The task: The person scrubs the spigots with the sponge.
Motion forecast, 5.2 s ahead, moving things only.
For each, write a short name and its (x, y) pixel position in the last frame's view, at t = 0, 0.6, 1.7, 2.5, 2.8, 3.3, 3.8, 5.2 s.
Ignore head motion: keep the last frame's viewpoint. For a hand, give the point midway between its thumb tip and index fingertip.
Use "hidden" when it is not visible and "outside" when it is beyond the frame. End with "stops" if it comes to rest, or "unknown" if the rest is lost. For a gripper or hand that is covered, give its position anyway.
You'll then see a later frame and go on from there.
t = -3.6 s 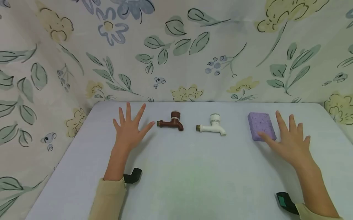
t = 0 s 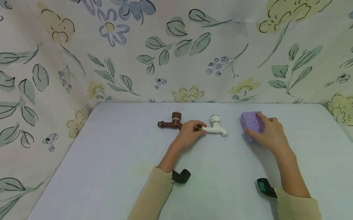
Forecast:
white plastic spigot: (215, 129) (215, 129) (212, 118) (211, 116) (212, 116) (211, 108) (211, 107) (209, 119)
purple sponge: (252, 126) (243, 125) (231, 122) (226, 120) (228, 119) (220, 121) (218, 122) (225, 117)
left hand: (206, 130) (206, 129) (203, 123) (203, 122) (203, 121) (204, 120) stops
right hand: (254, 122) (244, 123) (230, 121) (225, 119) (226, 118) (220, 121) (218, 122) (224, 117)

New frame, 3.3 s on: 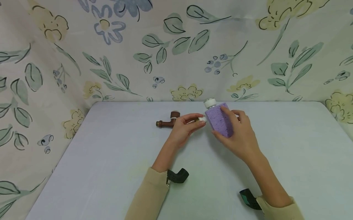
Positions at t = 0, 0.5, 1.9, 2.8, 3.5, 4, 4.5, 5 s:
white plastic spigot: (210, 107) (210, 106) (208, 119) (212, 103) (209, 106) (204, 117) stops
purple sponge: (220, 120) (218, 121) (224, 116) (219, 120) (220, 122) (218, 128) (221, 126) (222, 126)
left hand: (203, 120) (203, 119) (205, 120) (204, 117) (201, 110) (200, 110) (197, 107) (197, 106)
right hand: (219, 120) (217, 122) (223, 116) (218, 120) (219, 124) (217, 130) (218, 127) (220, 126)

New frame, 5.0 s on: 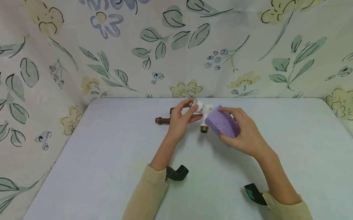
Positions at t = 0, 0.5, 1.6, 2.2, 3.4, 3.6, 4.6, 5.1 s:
white plastic spigot: (205, 112) (204, 113) (202, 116) (205, 121) (196, 120) (198, 120) (203, 116) (204, 116)
purple sponge: (222, 123) (222, 122) (224, 124) (223, 119) (219, 122) (222, 120) (235, 115) (236, 113)
right hand: (220, 123) (220, 122) (221, 122) (221, 119) (217, 122) (219, 121) (235, 106) (233, 109)

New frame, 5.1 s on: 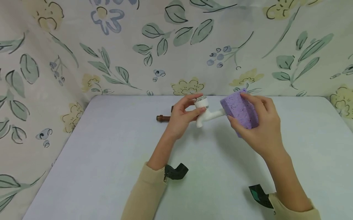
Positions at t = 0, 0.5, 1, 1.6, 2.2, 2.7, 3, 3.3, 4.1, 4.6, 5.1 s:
white plastic spigot: (206, 114) (207, 114) (206, 114) (205, 102) (206, 103) (206, 102) (206, 102) (207, 105) (209, 111) (207, 111) (206, 117)
purple sponge: (239, 112) (236, 112) (226, 115) (217, 118) (219, 118) (218, 118) (218, 118) (223, 115) (228, 115) stops
right hand: (236, 107) (235, 110) (224, 115) (215, 120) (217, 120) (217, 119) (217, 120) (220, 118) (224, 116) (224, 118) (226, 117)

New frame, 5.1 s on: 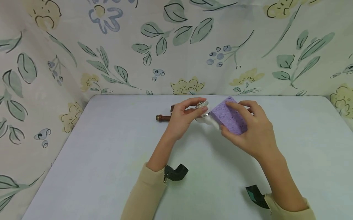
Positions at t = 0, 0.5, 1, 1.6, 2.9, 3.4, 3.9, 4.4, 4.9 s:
white plastic spigot: (206, 117) (211, 113) (211, 110) (212, 107) (212, 104) (208, 99) stops
purple sponge: (229, 116) (233, 113) (230, 112) (229, 112) (226, 115) (222, 118) (223, 119) (229, 115) (229, 115)
left hand: (205, 104) (203, 102) (201, 102) (200, 100) (199, 98) (193, 95) stops
right hand: (226, 117) (231, 110) (233, 106) (232, 107) (228, 110) (223, 115) (225, 115) (231, 109) (232, 108)

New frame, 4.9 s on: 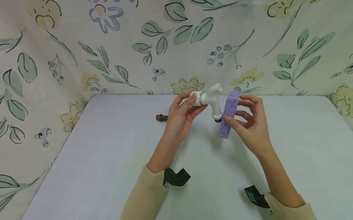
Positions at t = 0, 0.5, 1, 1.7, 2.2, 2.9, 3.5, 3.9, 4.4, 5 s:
white plastic spigot: (211, 99) (214, 106) (213, 119) (217, 125) (219, 125) (216, 121) (217, 121) (219, 121) (219, 119) (219, 117)
purple sponge: (229, 115) (227, 116) (225, 118) (230, 114) (235, 111) (234, 111) (239, 108) (243, 107) stops
left hand: (194, 94) (200, 95) (207, 105) (215, 111) (217, 113) (217, 109) stops
right hand: (232, 108) (230, 109) (227, 110) (232, 106) (238, 104) (238, 103) (246, 102) (249, 101) (251, 102) (253, 100)

